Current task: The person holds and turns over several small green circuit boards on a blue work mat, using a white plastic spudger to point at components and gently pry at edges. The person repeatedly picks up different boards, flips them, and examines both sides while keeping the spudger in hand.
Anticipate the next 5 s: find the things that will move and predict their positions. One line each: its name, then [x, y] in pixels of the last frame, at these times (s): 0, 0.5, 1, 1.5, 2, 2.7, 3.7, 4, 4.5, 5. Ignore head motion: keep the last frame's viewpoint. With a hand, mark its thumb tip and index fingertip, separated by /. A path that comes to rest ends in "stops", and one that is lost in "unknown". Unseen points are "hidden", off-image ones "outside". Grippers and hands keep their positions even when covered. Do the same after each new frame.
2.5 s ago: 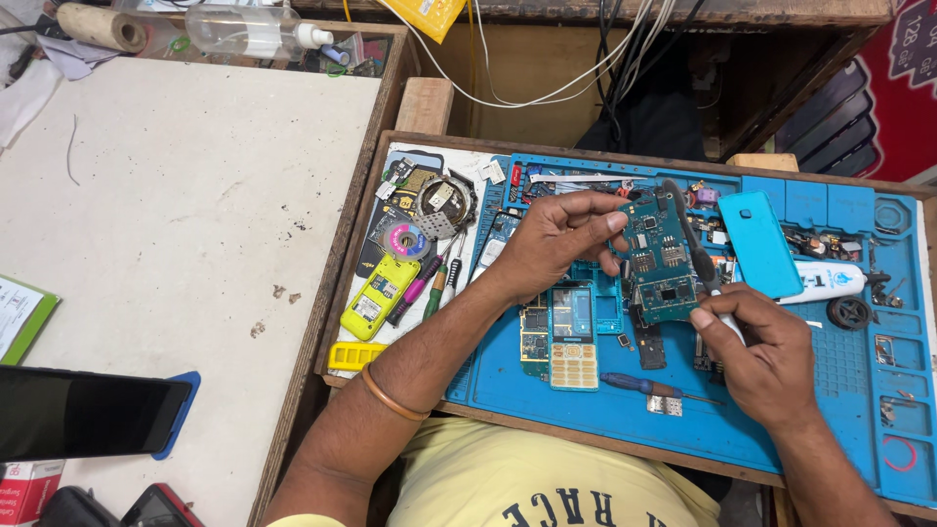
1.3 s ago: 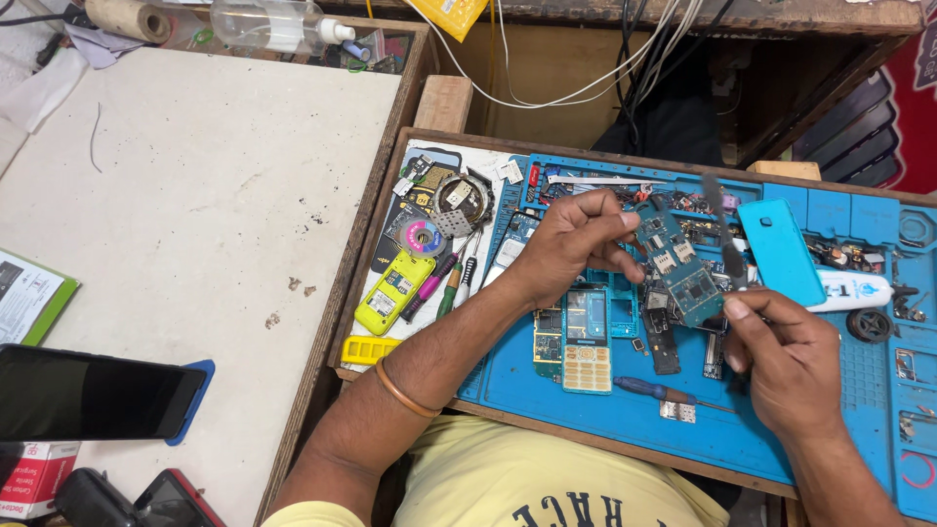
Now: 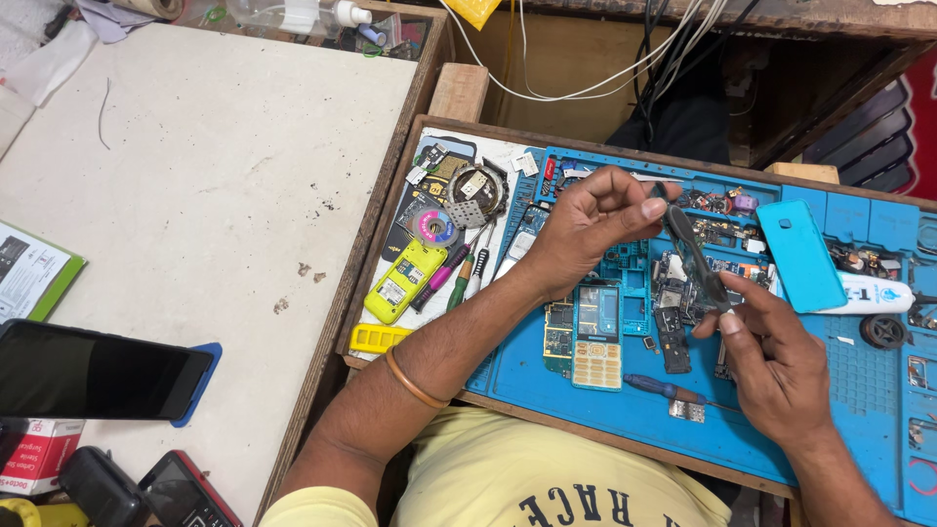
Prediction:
green phone circuit board: [688, 252] [690, 250] [688, 251] [696, 254] [687, 261] [680, 255] [680, 277] [675, 282] [676, 289] [696, 283]
gray and white toothbrush: [713, 287] [714, 290] [714, 289] [732, 277] [720, 292] [712, 295] [733, 269] [726, 271] [703, 282] [724, 276]
left hand: [651, 206]/[643, 210] [650, 207]/[639, 204] [647, 207]/[632, 202] [656, 228]/[670, 161] [648, 214]/[675, 175] [645, 208]/[663, 166] [657, 227]/[678, 185] [657, 228]/[672, 190] [662, 232]/[673, 214] [665, 231]/[672, 216]
right hand: [728, 323]/[728, 276] [724, 323]/[729, 279] [721, 320]/[726, 276] [766, 319]/[740, 282] [746, 334]/[734, 297] [721, 332]/[733, 289] [751, 337]/[720, 307] [698, 343]/[698, 319] [686, 363]/[691, 337] [700, 348]/[698, 332]

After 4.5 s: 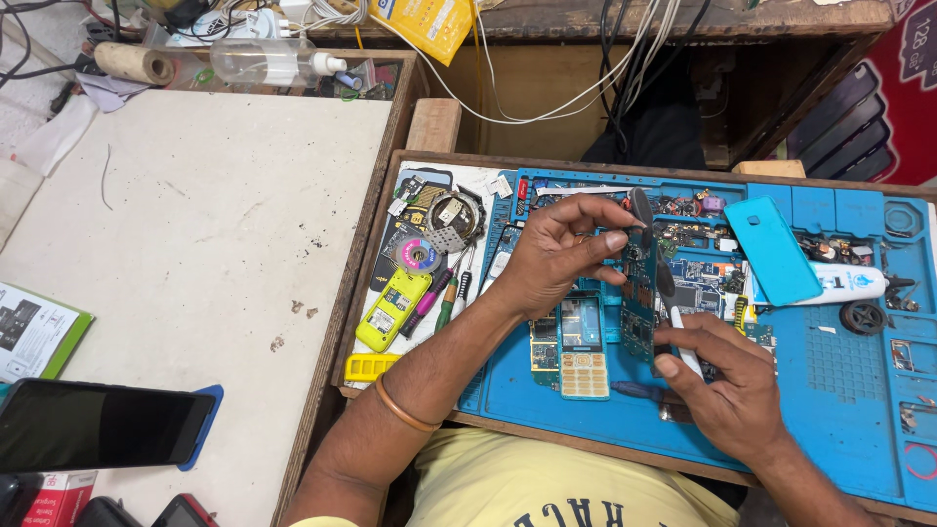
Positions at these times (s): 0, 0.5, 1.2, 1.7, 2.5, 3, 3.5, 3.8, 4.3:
green phone circuit board: [640, 291] [657, 284] [677, 270] [638, 279] [682, 281] [681, 278] [685, 280] [683, 285] [668, 290]
gray and white toothbrush: [666, 283] [683, 275] [730, 252] [680, 268] [755, 240] [795, 240] [796, 236] [809, 233] [826, 243]
left hand: [618, 240]/[627, 222] [620, 238]/[626, 223] [620, 248]/[624, 218] [611, 244]/[611, 213] [630, 301]/[642, 225] [626, 308]/[630, 241] [630, 313]/[632, 246] [626, 313]/[635, 240] [619, 314]/[635, 244]
right hand: [659, 362]/[662, 336] [670, 346]/[667, 331] [713, 320]/[705, 334] [669, 335]/[669, 324] [752, 297]/[736, 300] [746, 301]/[761, 267] [723, 325]/[749, 270] [717, 334]/[749, 274] [701, 339]/[742, 286]

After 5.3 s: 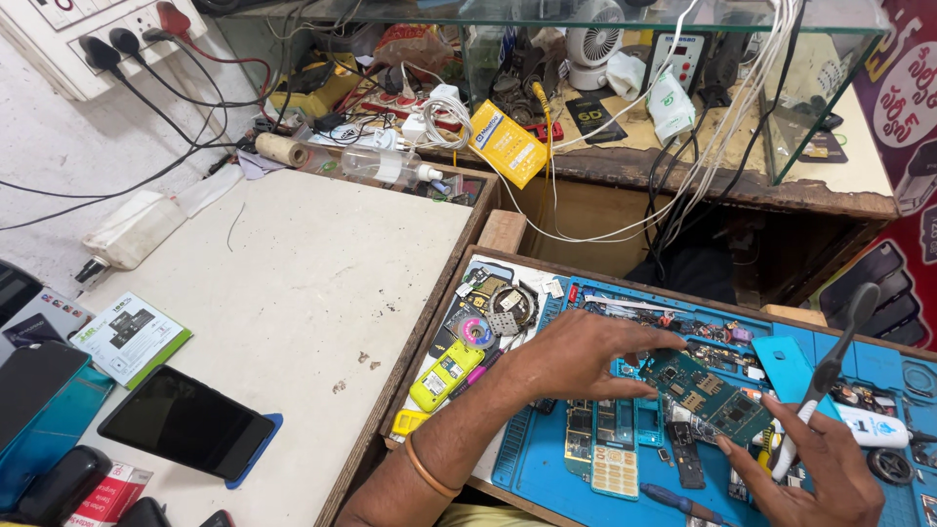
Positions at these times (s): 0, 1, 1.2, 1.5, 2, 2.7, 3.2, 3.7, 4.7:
green phone circuit board: [703, 394] [688, 398] [689, 399] [681, 409] [684, 402] [691, 421] [699, 428] [696, 426] [702, 391]
gray and white toothbrush: [824, 375] [772, 383] [772, 380] [756, 393] [767, 381] [759, 382] [745, 384] [738, 385] [737, 387]
left hand: [649, 400]/[678, 341] [636, 411]/[662, 354] [635, 412]/[660, 355] [622, 414]/[649, 362] [629, 408]/[658, 355] [641, 442]/[668, 373] [657, 468]/[669, 394] [657, 463]/[662, 387] [674, 388]/[695, 352]
right hand: [732, 456]/[766, 406] [712, 458]/[747, 411] [715, 462]/[747, 413] [732, 473]/[705, 456] [716, 467]/[746, 415] [708, 465]/[741, 418] [707, 468]/[731, 416] [701, 472]/[728, 418] [710, 453]/[733, 427]

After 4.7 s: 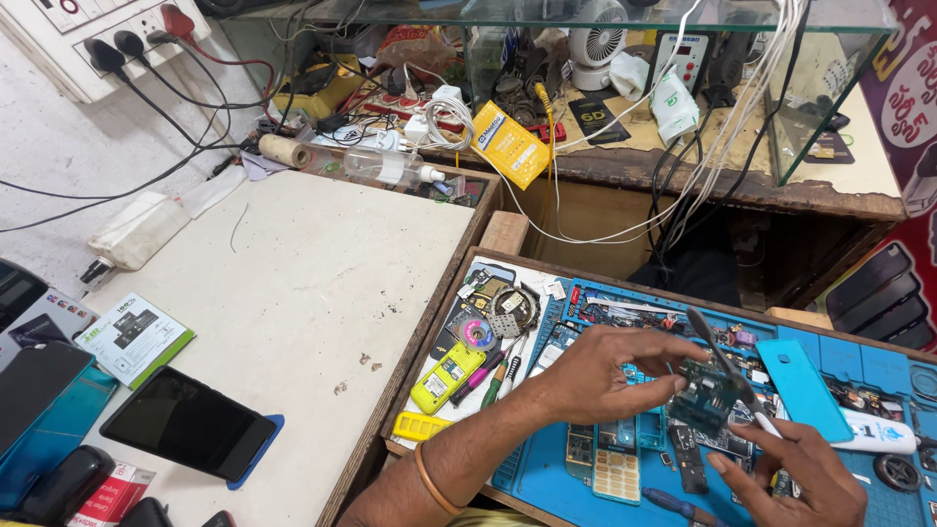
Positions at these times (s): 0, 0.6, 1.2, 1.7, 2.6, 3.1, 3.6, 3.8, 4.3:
green phone circuit board: [707, 395] [718, 426] [726, 413] [739, 397] [660, 337] [646, 336] [652, 338] [653, 342] [643, 350]
gray and white toothbrush: [744, 391] [728, 400] [727, 401] [749, 395] [771, 386] [764, 384] stops
left hand: [679, 392]/[701, 355] [690, 417]/[707, 401] [691, 401]/[701, 380] [733, 455]/[714, 369] [658, 330]/[657, 292] [632, 319]/[639, 281] [639, 324]/[669, 306] [658, 341]/[666, 310] [677, 372]/[664, 321]
right hand: [716, 457]/[740, 431] [719, 461]/[740, 445] [723, 456]/[742, 449] [738, 451]/[756, 441] [748, 444]/[759, 428] stops

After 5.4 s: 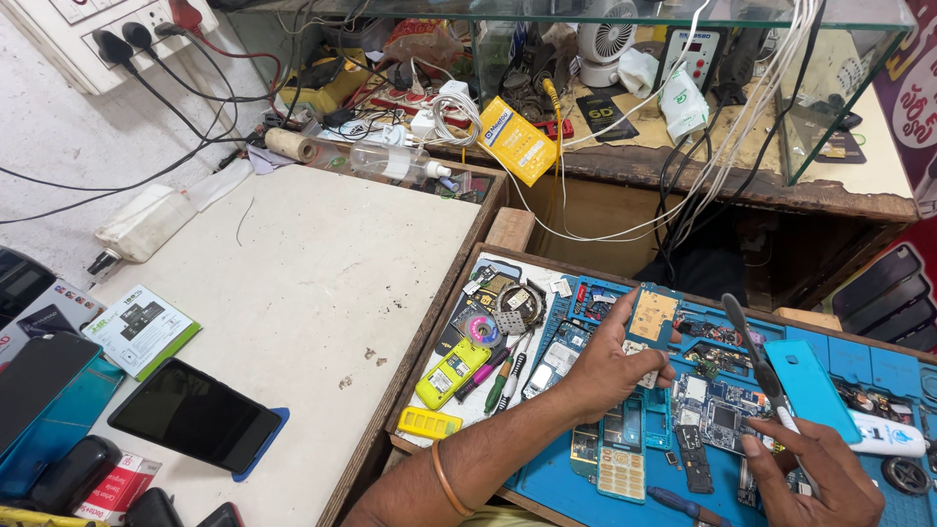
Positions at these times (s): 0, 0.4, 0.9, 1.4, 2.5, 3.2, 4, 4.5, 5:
green phone circuit board: [647, 338] [655, 336] [665, 343] [712, 410] [718, 399] [721, 399] [722, 404] [725, 396] [744, 404]
gray and white toothbrush: [769, 382] [767, 381] [771, 381] [784, 375] [802, 366] [798, 369] [805, 370] [813, 370] [815, 369]
left hand: [664, 358]/[650, 286] [668, 351]/[653, 285] [678, 359]/[665, 292] [697, 439]/[723, 380] [693, 412]/[705, 346] [693, 411]/[705, 351] [695, 417]/[706, 359] [691, 418]/[716, 333] [702, 412]/[698, 399]
right hand: [751, 442]/[760, 426] [751, 444]/[760, 426] [751, 443]/[762, 426] [775, 434]/[788, 429] [739, 455]/[774, 410] [742, 452]/[773, 414] [744, 457]/[779, 416] [746, 463]/[784, 412] [763, 448]/[791, 419]

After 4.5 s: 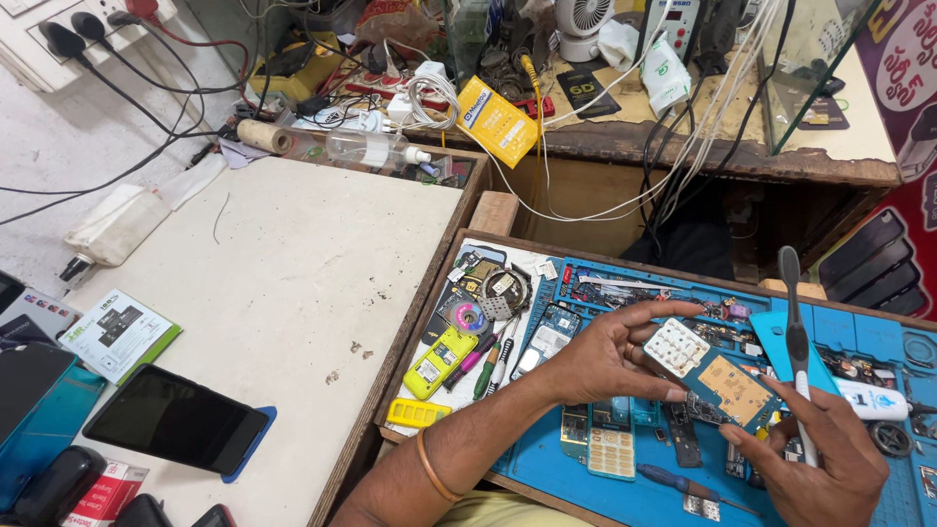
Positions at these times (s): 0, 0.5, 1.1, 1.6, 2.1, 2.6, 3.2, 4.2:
green phone circuit board: [710, 373] [729, 379] [719, 383] [718, 385] [719, 403] [705, 373] [700, 368] [696, 384]
gray and white toothbrush: [796, 343] [799, 341] [778, 342] [773, 345] [765, 345] [758, 343] [757, 343] [721, 351]
left hand: [676, 397]/[699, 311] [687, 390]/[684, 377] [682, 376]/[678, 371] [684, 380]/[683, 364] [686, 408]/[683, 393] [674, 366]/[668, 363] [674, 366]/[660, 365] [688, 422]/[687, 387]
right hand: [733, 437]/[769, 386] [750, 421]/[776, 391] [766, 410]/[773, 411] [760, 417]/[768, 411] [753, 414]/[760, 405] [739, 416]/[744, 400] [714, 440]/[735, 393] [695, 438]/[717, 388]

